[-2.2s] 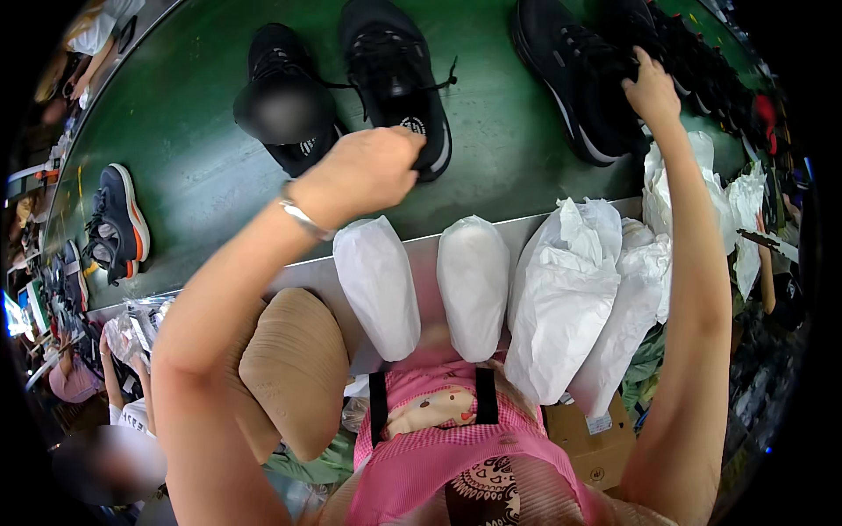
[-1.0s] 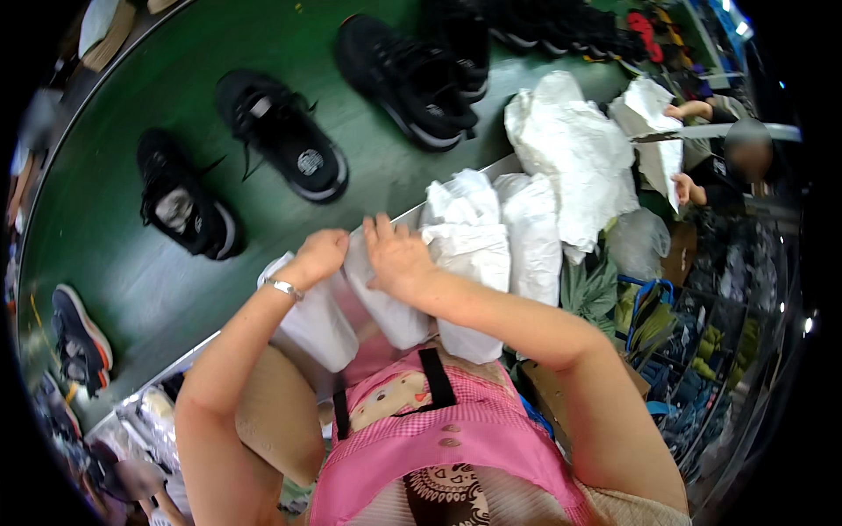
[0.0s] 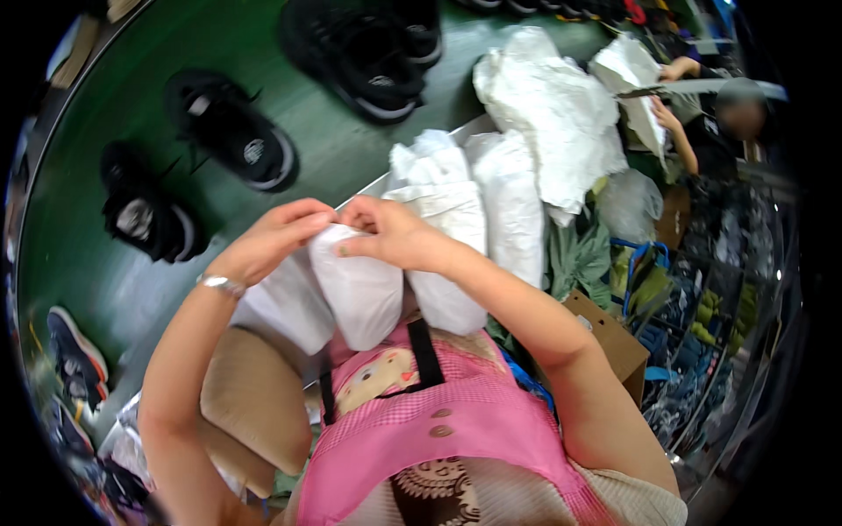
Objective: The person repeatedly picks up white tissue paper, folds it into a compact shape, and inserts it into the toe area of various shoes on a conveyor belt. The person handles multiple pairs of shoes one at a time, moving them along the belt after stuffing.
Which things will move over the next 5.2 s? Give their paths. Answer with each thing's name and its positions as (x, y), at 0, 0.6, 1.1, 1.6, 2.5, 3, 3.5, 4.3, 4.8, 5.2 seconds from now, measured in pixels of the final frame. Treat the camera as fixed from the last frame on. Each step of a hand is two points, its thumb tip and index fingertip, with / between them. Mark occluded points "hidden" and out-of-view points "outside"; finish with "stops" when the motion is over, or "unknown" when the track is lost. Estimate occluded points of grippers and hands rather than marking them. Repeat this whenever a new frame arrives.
white paper toe insert: (357, 285) (486, 323) (471, 333) (460, 302) (445, 299) (468, 277) (476, 268) (538, 106) hidden hidden
white tissue paper sheet: (550, 116) (550, 116) (530, 124) (543, 127) (547, 113) (608, 95) (581, 130) (648, 476) (472, 172) (452, 177)
left hand: (327, 224)/(334, 223) (446, 327)/(420, 280) (434, 365)/(405, 317) (406, 331)/(407, 294) (384, 316)/(388, 280) (407, 288)/(411, 255) (411, 275)/(413, 245) (421, 41)/(433, 38) (485, 132)/(499, 107) (513, 140)/(527, 108)
right hand: (339, 253)/(346, 230) (536, 175)/(538, 156) (588, 130)/(595, 127) (545, 199)/(552, 174) (549, 165)/(544, 162) (670, 108)/(657, 104) (547, 176)/(548, 166) (635, 442)/(600, 450) (607, 0)/outside (564, 145)/(561, 56)

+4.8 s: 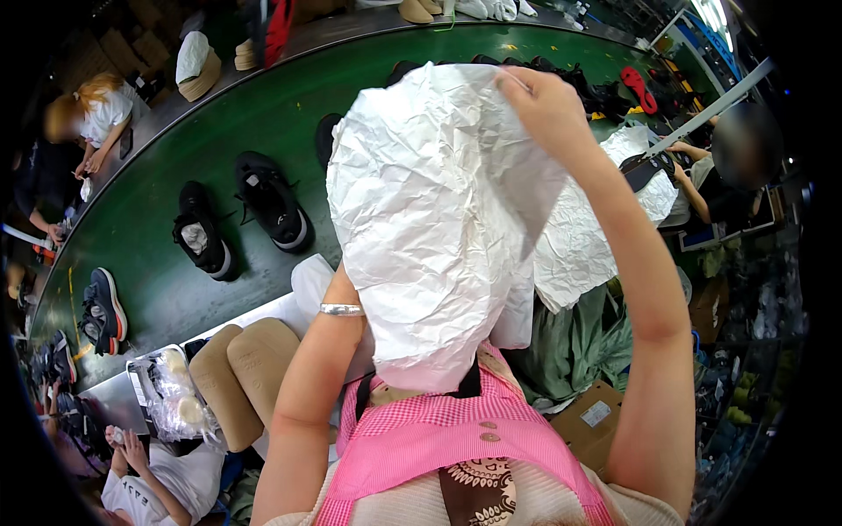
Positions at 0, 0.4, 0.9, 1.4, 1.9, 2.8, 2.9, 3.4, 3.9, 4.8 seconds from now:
black sneaker: (272, 201) (272, 201) (272, 201) (272, 201) (272, 201) (272, 201) (272, 201) (272, 201) (272, 201) (291, 196)
white tissue paper sheet: (428, 217) (403, 211) (430, 216) (432, 188) (431, 200) (415, 177) (437, 180) (424, 204) (412, 250) (355, 190)
left hand: (411, 177)/(434, 168) (427, 180)/(449, 166) (434, 157)/(452, 140) (417, 153)/(416, 139) (374, 148)/(401, 128) (365, 196)/(391, 164) (405, 201)/(415, 173) (437, 219)/(433, 203) (367, 207)/(349, 193) (285, 191)/(273, 188)
right hand: (499, 79)/(498, 66) (455, 177)/(469, 128) (466, 213)/(454, 163) (457, 190)/(457, 145) (484, 171)/(482, 145) (533, 207)/(474, 193) (515, 196)/(474, 188) (487, 237)/(477, 204) (454, 284)/(458, 235) (386, 209)/(403, 181)

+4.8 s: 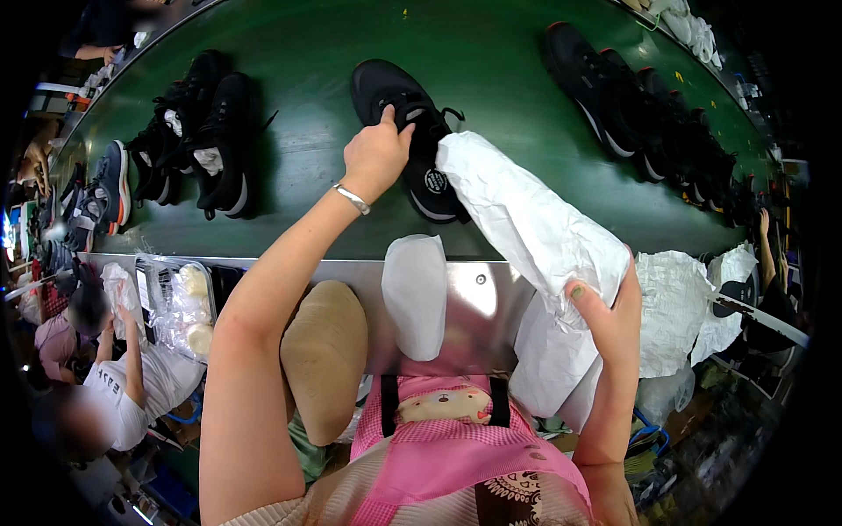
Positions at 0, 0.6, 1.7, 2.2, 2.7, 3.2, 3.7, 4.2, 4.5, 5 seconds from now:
black sneaker: (409, 134) (402, 124) (390, 120) (389, 133) (384, 136) (384, 135) (395, 126) (383, 115) (304, 118) (283, 126)
white tissue paper sheet: (537, 224) (482, 166) (411, 166) (398, 153) (387, 145) (385, 144) hidden hidden hidden (262, 138)
left hand: (404, 126)/(386, 109) (387, 141)/(381, 110) (370, 131)/(383, 111) (367, 129)/(377, 105) (387, 156)/(357, 139) (378, 137)/(341, 114) (375, 111)/(383, 130) (352, 106)/(367, 117) (253, 112)/(251, 127) (236, 152)/(231, 138)
right hand: (566, 282)/(592, 239) (512, 175)/(548, 162) (407, 182)/(438, 124) (397, 168)/(423, 130) (394, 159)/(410, 124) (411, 147)/(433, 150) (470, 178)/(475, 174) (427, 202)/(420, 178) (505, 241)/(502, 217) (617, 153)/(623, 127)

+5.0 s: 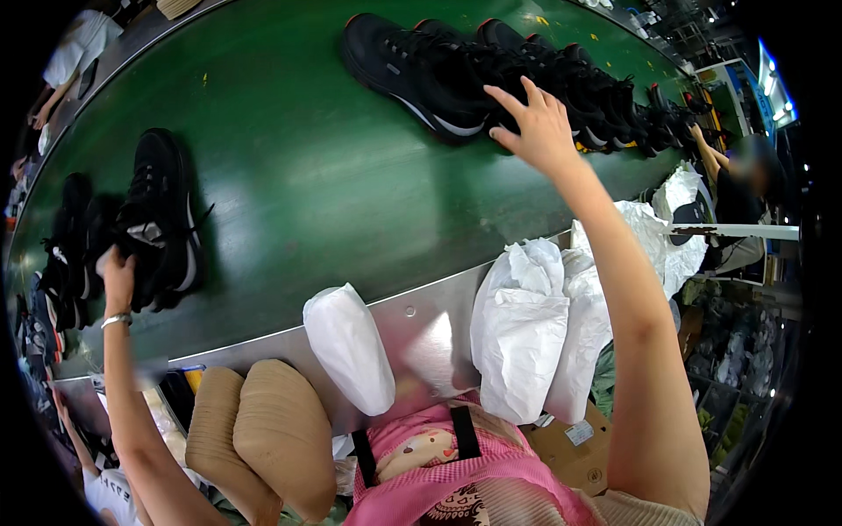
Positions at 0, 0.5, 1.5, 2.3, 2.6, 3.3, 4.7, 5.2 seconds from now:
black sneaker: (160, 217) (171, 202) stops
white paper toe insert: (349, 347) (349, 347) (349, 347) (368, 348) (388, 363) (467, 396) hidden hidden
white tissue paper sheet: (638, 250) (638, 250) (638, 250) (638, 250) (638, 250) (618, 266) (643, 317) (567, 335)
black sneaker with orange toe trim: (413, 79) (391, 134) (371, 146) (362, 156) stops
black sneaker with orange toe trim: (476, 76) (481, 139) (460, 167) stops
left hand: (127, 258)/(120, 243) (365, 151)/(362, 99) (362, 105)/(353, 105) (362, 307)/(349, 302) (422, 312)/(411, 307) (495, 411)/(486, 392) (601, 273)/(597, 251) (577, 282)/(578, 256)
right hand: (498, 125)/(496, 93) (440, 219)/(439, 189) (385, 96)/(390, 100) (385, 344)/(383, 294) (406, 352)/(422, 279) (572, 272)/(573, 266) (602, 328)/(626, 299) (619, 252)/(595, 187)

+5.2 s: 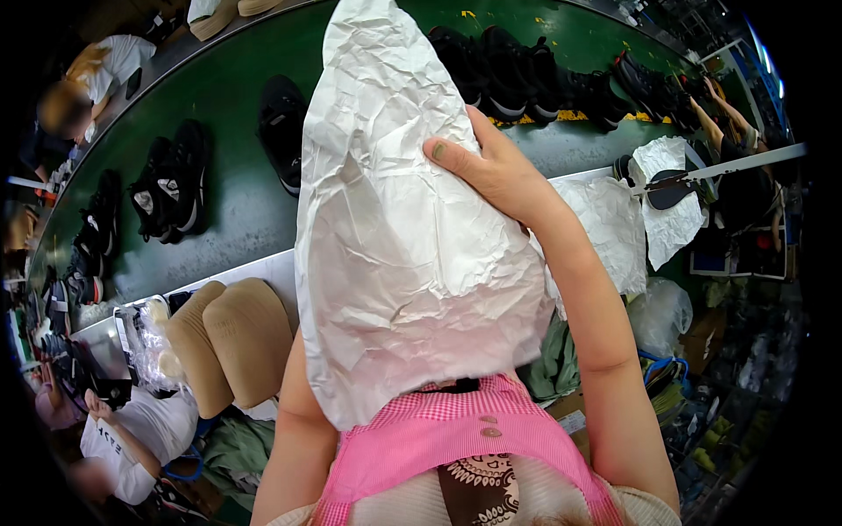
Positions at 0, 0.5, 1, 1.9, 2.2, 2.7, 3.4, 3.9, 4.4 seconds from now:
white tissue paper sheet: (401, 230) (442, 187) (416, 209) (348, 142) (353, 164) (413, 169) (325, 171) (277, 173) (245, 164)
black sneaker with orange toe trim: (283, 131) (283, 131) (283, 131) (283, 131) (283, 131) (283, 131) (283, 131) (259, 132) (239, 158)
left hand: (417, 186)/(430, 169) (393, 148)/(378, 128) (347, 143)/(371, 119) (269, 180)/(299, 123) (313, 210)/(322, 160) (413, 225)/(384, 189) (327, 183)/(350, 178) (247, 135)/(244, 120) (242, 156)/(247, 143)
right hand: (433, 142)/(446, 111) (422, 130)/(477, 69) (478, 121)/(417, 132) (433, 212)/(433, 166) (466, 245)/(419, 200) (472, 178)/(432, 180) (361, 219)/(387, 157) (301, 173)/(316, 144) (261, 158)/(266, 122)

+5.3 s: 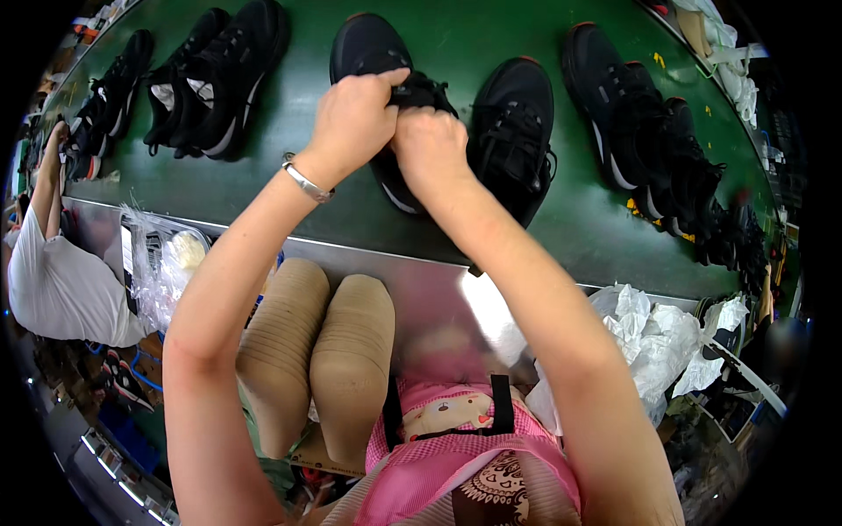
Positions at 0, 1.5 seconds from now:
black sneaker with orange toe trim: (384, 99) (477, 141)
left hand: (388, 101)/(406, 71) (483, 173)/(461, 126)
right hand: (401, 129)/(414, 128) (664, 372)/(669, 361)

